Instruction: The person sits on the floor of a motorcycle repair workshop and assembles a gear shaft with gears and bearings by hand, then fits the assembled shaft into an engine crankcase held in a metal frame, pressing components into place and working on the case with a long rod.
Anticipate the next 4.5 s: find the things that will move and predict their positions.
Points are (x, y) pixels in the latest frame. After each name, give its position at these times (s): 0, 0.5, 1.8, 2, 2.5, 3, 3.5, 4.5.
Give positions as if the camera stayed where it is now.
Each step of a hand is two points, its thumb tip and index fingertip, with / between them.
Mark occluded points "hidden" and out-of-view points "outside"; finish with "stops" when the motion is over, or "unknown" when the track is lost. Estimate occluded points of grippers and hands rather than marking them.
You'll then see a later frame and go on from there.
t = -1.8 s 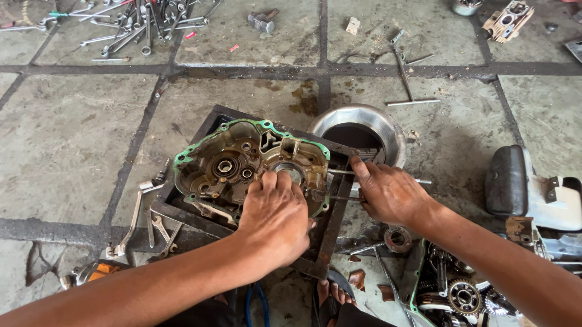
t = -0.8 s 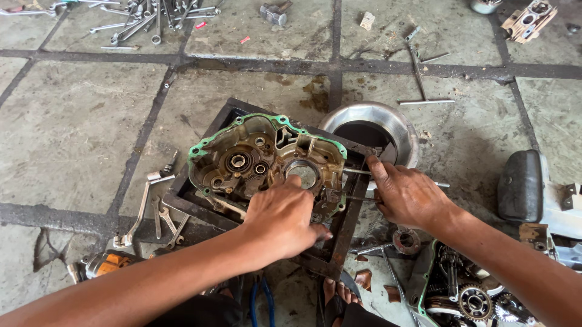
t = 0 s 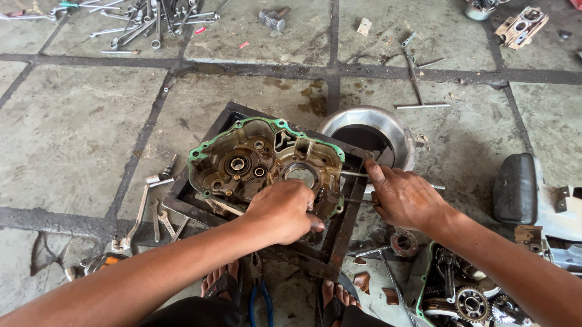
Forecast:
left hand: (324, 228)/(304, 219) (314, 228)/(292, 226) (286, 260)/(278, 248) (277, 249)/(280, 243) (277, 209)/(295, 213) (290, 256)/(290, 251) (314, 234)/(294, 223) (316, 224)/(297, 216)
right hand: (380, 194)/(368, 153) (381, 195)/(368, 152) (379, 199)/(364, 153) (380, 199)/(363, 151) (380, 197)/(364, 149) (378, 197)/(363, 150) (375, 204)/(364, 153) (335, 218)/(334, 199)

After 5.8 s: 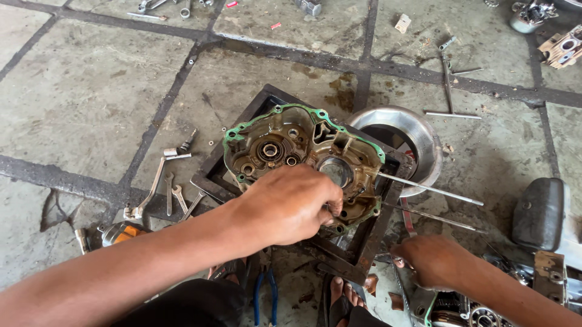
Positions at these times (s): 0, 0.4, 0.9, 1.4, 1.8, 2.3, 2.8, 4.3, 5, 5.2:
engine crankcase half with green gasket and long studs: (303, 165) (303, 165) (303, 165) (303, 165) (306, 169) (304, 157) (309, 158) stops
left hand: (317, 211)/(325, 212) (319, 203)/(318, 211) (320, 230)/(318, 230) (302, 273)/(301, 272) (310, 158)/(313, 139) (295, 100)/(301, 97) (300, 99)/(307, 102) (302, 93)/(313, 88) (286, 111)/(285, 108) (285, 103)/(281, 88)
right hand: (421, 272)/(394, 254) (418, 271)/(390, 247) (417, 270)/(394, 253) (426, 201)/(419, 192) (371, 157)/(372, 131) (363, 135)/(367, 132) (382, 130)/(378, 122) (416, 228)/(407, 220) (371, 141)/(389, 137) (378, 139)/(392, 140)

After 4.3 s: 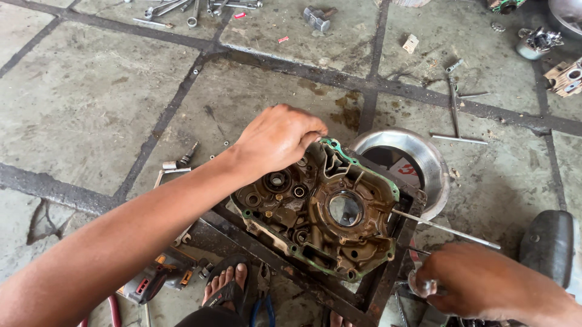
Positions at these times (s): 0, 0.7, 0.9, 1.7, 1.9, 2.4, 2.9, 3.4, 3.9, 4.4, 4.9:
left hand: (311, 136)/(323, 132) (292, 154)/(292, 149) (291, 143)/(287, 127) (292, 128)/(292, 131) (300, 130)/(303, 129) (301, 127)/(303, 132) (305, 137)/(310, 137) (309, 128)/(313, 133) (297, 121)/(301, 121) (278, 125)/(279, 125) (271, 142)/(273, 148)
right hand: (433, 296)/(422, 283) (384, 192)/(405, 188) (391, 187)/(407, 188) (390, 185)/(384, 180) (395, 179)/(390, 173) (387, 185)/(379, 174) (393, 183)/(382, 172) (383, 185)/(382, 176) (399, 192)/(399, 182) (394, 198)/(404, 197) (412, 201)/(406, 192)

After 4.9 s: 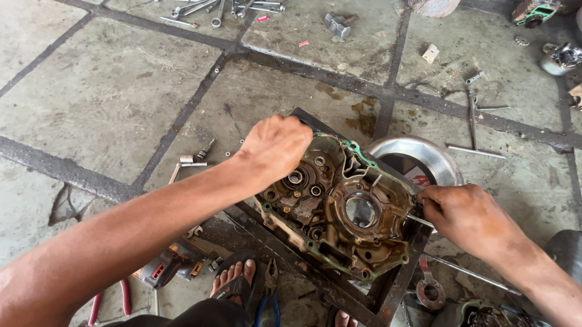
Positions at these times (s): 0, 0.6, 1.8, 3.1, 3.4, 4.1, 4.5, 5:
left hand: (289, 139)/(290, 144) (296, 147)/(295, 146) (277, 157)/(280, 158) (267, 176)/(267, 165) (267, 167)/(268, 161) (266, 179)/(247, 177) (255, 176)/(251, 172) (251, 173)/(256, 160)
right hand: (425, 206)/(419, 196) (423, 208)/(421, 196) (441, 254)/(441, 213) (444, 253)/(443, 214) (447, 253)/(445, 213) (445, 254)/(445, 217) (448, 255)/(448, 217) (445, 253)/(444, 221)

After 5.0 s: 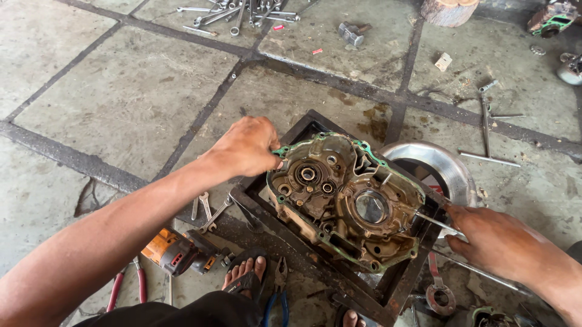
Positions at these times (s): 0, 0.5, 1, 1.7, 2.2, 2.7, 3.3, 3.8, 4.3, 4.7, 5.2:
engine crankcase half with green gasket and long studs: (343, 200) (343, 200) (343, 200) (343, 200) (343, 200) (343, 200) (343, 200) (343, 200) (343, 200) (343, 200) (355, 195)
small metal scraper blade: hidden (270, 148) hidden hidden hidden hidden (289, 188) (273, 178) (267, 161) (263, 149) (258, 134)
left hand: (268, 161)/(273, 150) (272, 150)/(274, 146) (269, 197)/(286, 192) (266, 194)/(259, 182) (266, 182)/(271, 188) (284, 206)/(296, 198) (284, 198)/(295, 193) (269, 185)/(285, 179) (275, 166)/(261, 167) (264, 152)/(268, 150) (258, 138)/(271, 134)
right hand: (451, 244)/(451, 214) (452, 245)/(453, 213) (458, 247)/(454, 210) (455, 245)/(451, 206) (456, 247)/(454, 208) (458, 249)/(455, 209) (457, 247)/(453, 207) (458, 249)/(456, 206) (456, 248)/(446, 203) (468, 252)/(462, 205) (463, 247)/(464, 228)

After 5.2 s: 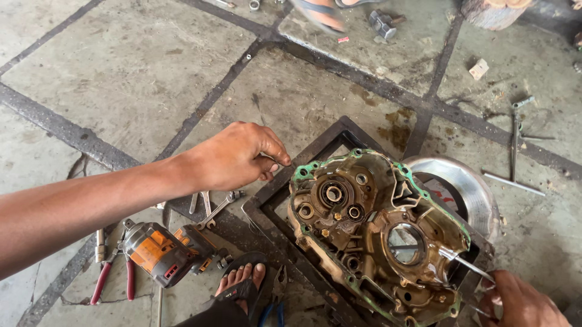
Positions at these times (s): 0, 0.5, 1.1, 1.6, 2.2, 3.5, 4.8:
engine crankcase half with green gasket and long studs: (376, 233) (376, 229) (375, 230) (374, 229) (373, 228) (371, 230) (364, 225)
left hand: (273, 166)/(290, 161) (303, 183)/(301, 159) (299, 164)/(303, 162) (306, 176)/(300, 169) (295, 169)/(299, 180) (245, 157)/(264, 169) (304, 158)/(291, 162)
right hand: (491, 307)/(494, 284) (489, 291)/(491, 270) (483, 304)/(488, 269) (480, 302)/(486, 267) (481, 300)/(485, 271) (477, 299)/(481, 272) (475, 295)/(481, 265)

